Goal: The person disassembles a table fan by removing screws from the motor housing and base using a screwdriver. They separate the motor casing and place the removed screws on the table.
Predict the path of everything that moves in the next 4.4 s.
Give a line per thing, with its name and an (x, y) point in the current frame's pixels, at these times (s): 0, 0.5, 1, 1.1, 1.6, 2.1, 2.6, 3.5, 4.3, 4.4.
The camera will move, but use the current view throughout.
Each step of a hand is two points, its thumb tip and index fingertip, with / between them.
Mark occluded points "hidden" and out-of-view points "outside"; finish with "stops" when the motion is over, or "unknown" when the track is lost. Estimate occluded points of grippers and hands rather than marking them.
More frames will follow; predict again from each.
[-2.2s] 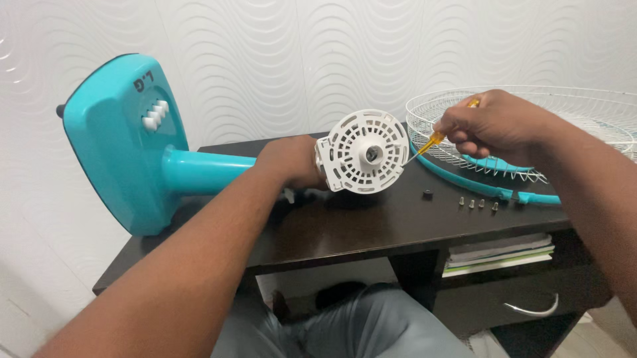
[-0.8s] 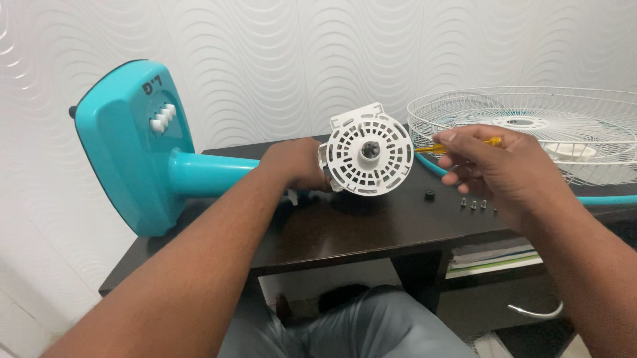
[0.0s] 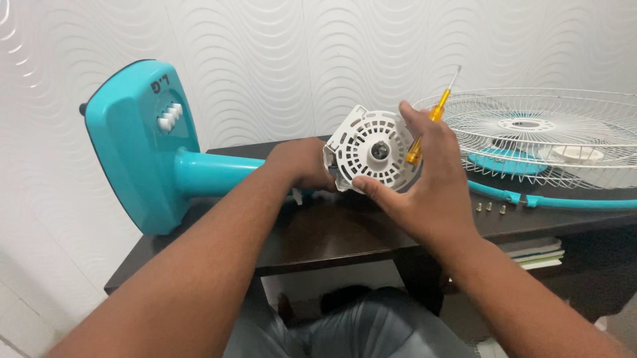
yellow screwdriver: (436, 114) (439, 125) (449, 126) (453, 126) (528, 86) (595, 80) (629, 76) (501, 91) (423, 139) (426, 136)
round white slotted motor cover: (376, 151) (379, 153) (383, 152) (385, 152) (436, 115) (597, 102) (553, 127) hidden (537, 144) (537, 144)
white cup-shaped motor casing: (335, 169) (337, 172) (339, 170) (340, 170) (367, 160) (373, 159) stops
right hand: (358, 187)/(407, 109) (354, 195)/(413, 116) (357, 194)/(420, 117) (359, 194)/(421, 119) (401, 161)/(480, 91) (572, 118)/(635, 90) (540, 134)/(595, 113) (461, 127)/(487, 111) (398, 230)/(400, 132) (394, 226)/(404, 125)

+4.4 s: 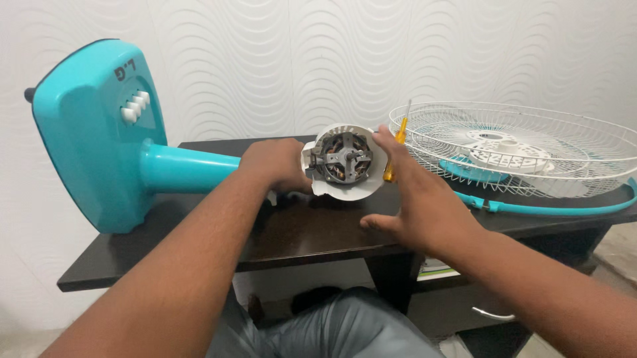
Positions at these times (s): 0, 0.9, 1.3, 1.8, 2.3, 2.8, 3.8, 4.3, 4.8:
teal table fan body with motor: (142, 160) (145, 162) (143, 156) (144, 158) (131, 159) (121, 159) (123, 154) (136, 154) (143, 148)
yellow screwdriver: (400, 139) (384, 126) (393, 125) (384, 129) (388, 125) (397, 112) hidden hidden (493, 104)
white cup-shaped motor casing: (347, 162) (332, 148) (335, 150) (334, 154) (338, 150) (352, 146) (489, 109) (502, 105) (449, 112)
left hand: (312, 193)/(295, 168) (299, 204)/(297, 190) (288, 205)/(296, 171) (291, 201)/(297, 170) (285, 195)/(286, 167) (280, 188)/(281, 149) (282, 176)/(281, 141) (294, 191)/(294, 165) (287, 194)/(291, 171)
right hand: (367, 227)/(379, 128) (328, 204)/(369, 123) (330, 200)/(371, 135) (329, 200)/(359, 130) (325, 199)/(362, 128) (340, 191)/(371, 117) (485, 103)/(517, 70) (515, 97)/(530, 79) (460, 129)/(489, 123)

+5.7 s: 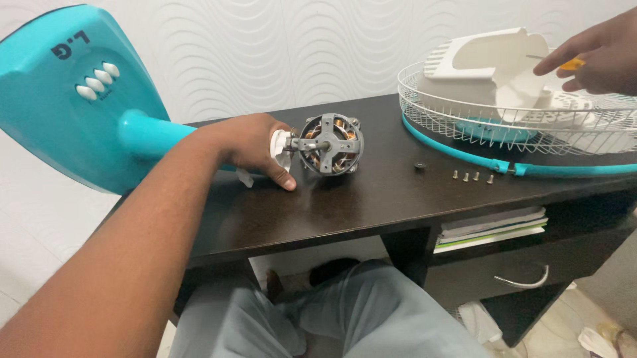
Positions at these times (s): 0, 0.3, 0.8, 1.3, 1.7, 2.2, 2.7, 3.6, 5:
teal table fan body with motor: (129, 128) (132, 129) (125, 153) (119, 147) (122, 149) (150, 141) (156, 159) (198, 156) (259, 130)
yellow screwdriver: (570, 65) (591, 38) (381, 116) (374, 129) (374, 137) (379, 129) (380, 130) (372, 125) (362, 134)
left hand: (288, 189)/(291, 159) (289, 191)/(291, 159) (304, 179)/(279, 150) (308, 161)/(296, 114) (309, 133)/(295, 105) (181, 71)/(181, 77) outside/(19, 91) (105, 125)/(132, 157) (160, 119)/(190, 175)
right hand: (578, 80)/(543, 73) (591, 48)/(554, 43) (346, 126)/(358, 110) (354, 141)/(350, 135) (355, 150)/(354, 143) (349, 157)/(362, 145) (350, 161)/(365, 143) (338, 137)/(355, 131) (327, 161)/(346, 149)

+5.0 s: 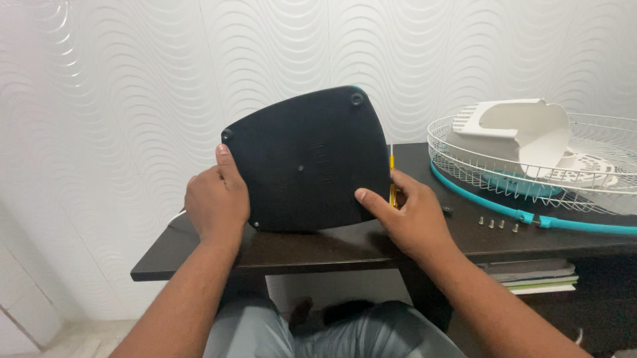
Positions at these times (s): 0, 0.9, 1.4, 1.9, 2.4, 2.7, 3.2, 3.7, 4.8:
teal table fan body with motor: (302, 164) (321, 163) (330, 162) (325, 163) (337, 164) (327, 162) (325, 160) stops
yellow screwdriver: (392, 174) (418, 157) (440, 155) (434, 161) (435, 160) (418, 173) (415, 178) (413, 180) (426, 175)
left hand: (223, 150)/(238, 198) (256, 155)/(238, 142) (252, 151)/(256, 178) (267, 159)/(240, 143) (272, 175)/(237, 129) (280, 170)/(263, 154) (283, 174)/(272, 166) (280, 174)/(271, 170) (287, 179)/(272, 170)
right hand: (360, 196)/(376, 186) (393, 165)/(404, 163) (399, 174)/(419, 149) (394, 176)/(412, 154) (406, 180)/(417, 156) (396, 179)/(402, 173) (392, 181)/(398, 174) (389, 185)/(400, 173) (413, 164)/(418, 157)

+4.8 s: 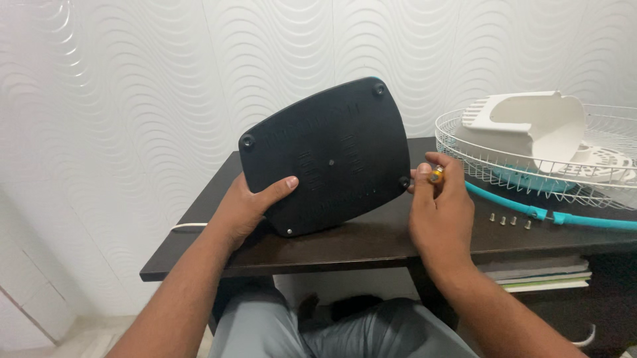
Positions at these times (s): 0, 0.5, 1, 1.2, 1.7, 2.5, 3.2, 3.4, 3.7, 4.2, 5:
yellow screwdriver: (436, 175) (455, 186) (439, 214) (440, 215) (438, 212) (442, 207) (444, 200) (436, 205) (445, 204) (431, 198) (442, 196)
right hand: (422, 164)/(427, 157) (438, 162)/(435, 175) (443, 207)/(432, 204) (444, 209)/(431, 207) (447, 202)/(437, 210) (421, 202)/(427, 194) (424, 193)/(432, 211) (416, 202)/(428, 194) (429, 199)/(436, 210) (424, 195)/(424, 202) (425, 196)/(433, 197)

